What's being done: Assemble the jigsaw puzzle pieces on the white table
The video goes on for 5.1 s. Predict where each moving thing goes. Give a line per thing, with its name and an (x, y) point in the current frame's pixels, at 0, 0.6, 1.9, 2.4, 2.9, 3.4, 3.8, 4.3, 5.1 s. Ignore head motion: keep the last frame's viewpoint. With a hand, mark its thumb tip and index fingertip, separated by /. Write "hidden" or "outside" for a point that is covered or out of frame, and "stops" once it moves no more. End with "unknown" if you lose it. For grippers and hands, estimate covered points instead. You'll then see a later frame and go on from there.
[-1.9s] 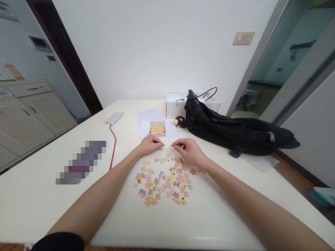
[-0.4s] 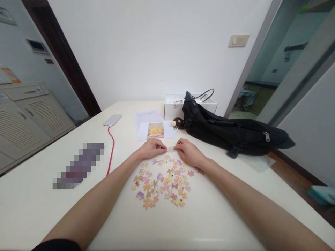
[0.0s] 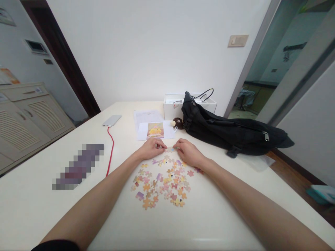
tan puzzle piece: (136, 180) (136, 180) (136, 180) (136, 180) (136, 180) (136, 180) (136, 178) (162, 137) (167, 148)
left hand: (163, 149)/(168, 149) (159, 145)/(162, 144) (157, 151)/(157, 150) (159, 145)/(158, 144) stops
right hand: (179, 149)/(173, 149) (183, 143)/(175, 143) (189, 143)/(185, 144) (186, 147)/(182, 147) (184, 148)/(182, 148) (180, 152)/(179, 154) (145, 177)/(136, 176) (161, 140)/(159, 143) (167, 145)/(166, 147)

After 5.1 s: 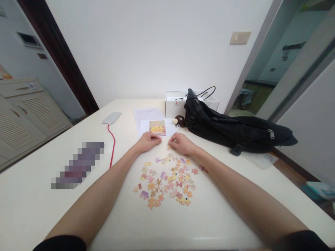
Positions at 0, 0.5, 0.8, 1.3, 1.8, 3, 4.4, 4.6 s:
tan puzzle piece: (169, 146) (169, 146) (180, 136) (189, 146) (191, 149) stops
right hand: (170, 143)/(169, 145) (170, 142)/(170, 144) (183, 136)/(178, 137) (191, 143)/(188, 145) (191, 137)/(188, 138) (190, 138)/(188, 138) (189, 143)/(187, 143) (191, 141)/(190, 142)

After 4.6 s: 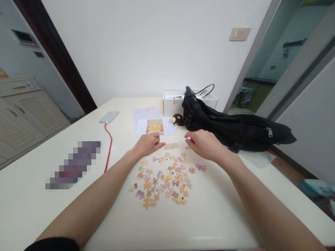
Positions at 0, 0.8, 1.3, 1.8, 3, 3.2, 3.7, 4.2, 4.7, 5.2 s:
peach pink puzzle piece: hidden hidden hidden hidden (147, 178) (160, 151) (167, 148) stops
left hand: (164, 143)/(156, 146) (162, 139)/(152, 145) (161, 136)/(152, 144) (159, 133)/(153, 143) stops
right hand: (188, 140)/(187, 141) (179, 162)/(180, 165) (170, 175)/(165, 176) (152, 173)/(152, 174) (148, 177)/(146, 177) (161, 154)/(158, 155) (168, 147)/(165, 149) (170, 146)/(168, 149) (169, 151)/(167, 151) (169, 151)/(167, 151)

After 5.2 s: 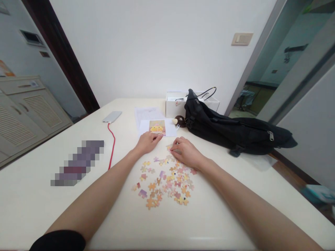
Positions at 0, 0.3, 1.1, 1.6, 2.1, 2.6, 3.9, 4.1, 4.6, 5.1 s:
left hand: (162, 134)/(156, 144) (162, 134)/(157, 144) (162, 135)/(156, 144) (163, 136)/(156, 143) (165, 144)/(166, 145) (165, 145)/(167, 144) (159, 135)/(156, 138) (155, 133)/(152, 137) stops
right hand: (171, 152)/(170, 152) (172, 152)/(171, 154) (176, 147)/(176, 149) (179, 142)/(177, 143) (178, 145)/(176, 147) (179, 145)/(176, 147) (194, 133)/(190, 132) (191, 138)/(189, 139) (193, 150)/(190, 152) (191, 148)/(188, 151)

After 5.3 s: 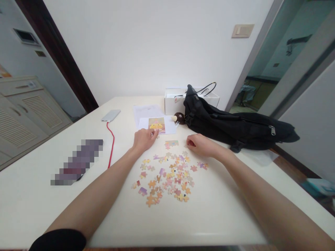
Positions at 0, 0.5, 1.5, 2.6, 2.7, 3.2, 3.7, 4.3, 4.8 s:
light pink puzzle piece: hidden hidden hidden (154, 171) (152, 168) (175, 139) (174, 140) (163, 146) (162, 147)
left hand: (157, 130)/(152, 135) (157, 130)/(153, 136) (158, 131)/(154, 138) (158, 128)/(156, 137) (158, 128)/(155, 138) (166, 129)/(165, 135) (176, 141)/(176, 138) (159, 146)/(163, 145) (160, 148)/(163, 145)
right hand: (191, 145)/(189, 148) (191, 146)/(188, 149) (187, 147)/(187, 150) (153, 165)/(156, 164) (150, 168)/(154, 170) (174, 138)/(173, 138) (175, 139)/(175, 140) (178, 141)/(175, 141) (177, 140)/(175, 142)

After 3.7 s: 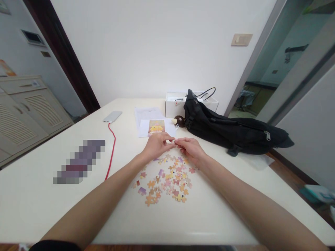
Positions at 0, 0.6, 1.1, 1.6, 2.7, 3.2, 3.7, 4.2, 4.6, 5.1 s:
light pink puzzle piece: (174, 142) (162, 148) (162, 148) (163, 150) (165, 149) (162, 149) stops
left hand: (176, 143)/(176, 141) (159, 148)/(163, 147) (159, 150)/(163, 147) (160, 147)/(165, 149) (160, 147)/(166, 150) (160, 139)/(164, 140) (154, 134)/(156, 134) stops
right hand: (174, 141)/(175, 142) (177, 143)/(175, 144) (177, 143)/(174, 144) (177, 143)/(174, 145) (175, 150)/(166, 151) (184, 139)/(179, 139) (188, 142)/(186, 143) (187, 144)/(186, 146) (182, 140)/(180, 140) (185, 166)/(184, 169)

